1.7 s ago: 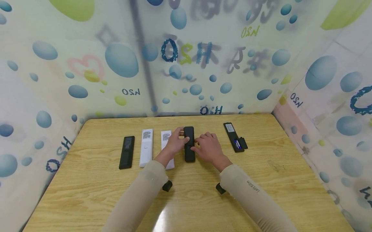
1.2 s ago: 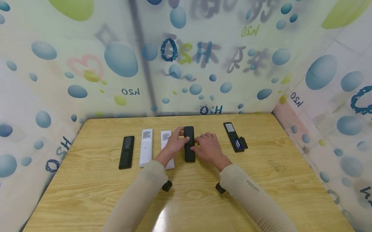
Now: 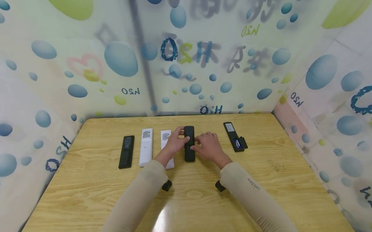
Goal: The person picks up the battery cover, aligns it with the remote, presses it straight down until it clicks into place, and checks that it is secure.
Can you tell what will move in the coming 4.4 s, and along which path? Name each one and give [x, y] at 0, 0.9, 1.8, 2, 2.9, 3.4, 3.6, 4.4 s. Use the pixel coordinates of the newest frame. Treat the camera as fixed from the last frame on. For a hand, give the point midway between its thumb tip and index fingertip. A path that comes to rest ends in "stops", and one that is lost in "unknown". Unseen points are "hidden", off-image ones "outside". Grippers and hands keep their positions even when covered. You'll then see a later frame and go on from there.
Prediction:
plain black remote: [189, 144] [189, 143] [189, 144] [190, 144] [189, 144] [189, 145] [189, 146] [189, 152]
left hand: [185, 131] [184, 131] [185, 132] [185, 132] [184, 132] [184, 133] [184, 135] [184, 141]
right hand: [190, 145] [189, 145] [189, 144] [189, 144] [189, 147] [189, 147] [191, 147] [199, 149]

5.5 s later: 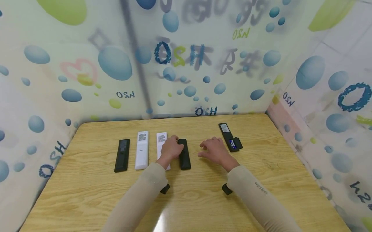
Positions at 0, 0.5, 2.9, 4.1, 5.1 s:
black remote with white label: [228, 137] [228, 137] [229, 136] [232, 138] [219, 132]
black battery cover: [238, 143] [238, 143] [242, 142] [247, 145] [239, 144]
left hand: [177, 141] [182, 136] [228, 138] [224, 144] [214, 138]
right hand: [196, 151] [200, 150] [240, 139] [244, 142] [237, 140]

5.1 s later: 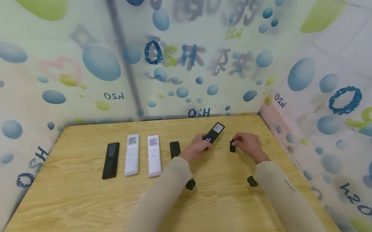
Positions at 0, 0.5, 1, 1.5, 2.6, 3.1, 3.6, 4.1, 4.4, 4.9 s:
black remote with white label: [212, 135] [204, 132] [196, 129] [191, 129] [190, 143] stops
black battery cover: [232, 146] [221, 145] [214, 146] [209, 148] [204, 155] [199, 155] [192, 157] stops
left hand: [207, 141] [199, 138] [188, 129] [185, 131] [186, 141] stops
right hand: [230, 142] [218, 141] [211, 142] [205, 143] [200, 151] [195, 151] [189, 151] stops

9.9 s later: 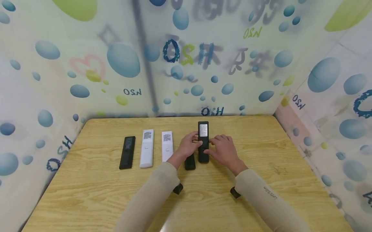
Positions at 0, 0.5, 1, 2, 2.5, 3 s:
black remote with white label: [203, 142] [203, 142] [203, 142] [203, 142] [205, 147] [204, 152]
black battery cover: [203, 155] [204, 155] [203, 155] [203, 156] [205, 160] [206, 164]
left hand: [199, 137] [199, 137] [198, 137] [199, 137] [200, 141] [199, 146]
right hand: [204, 147] [203, 147] [203, 147] [204, 148] [213, 146] [214, 147]

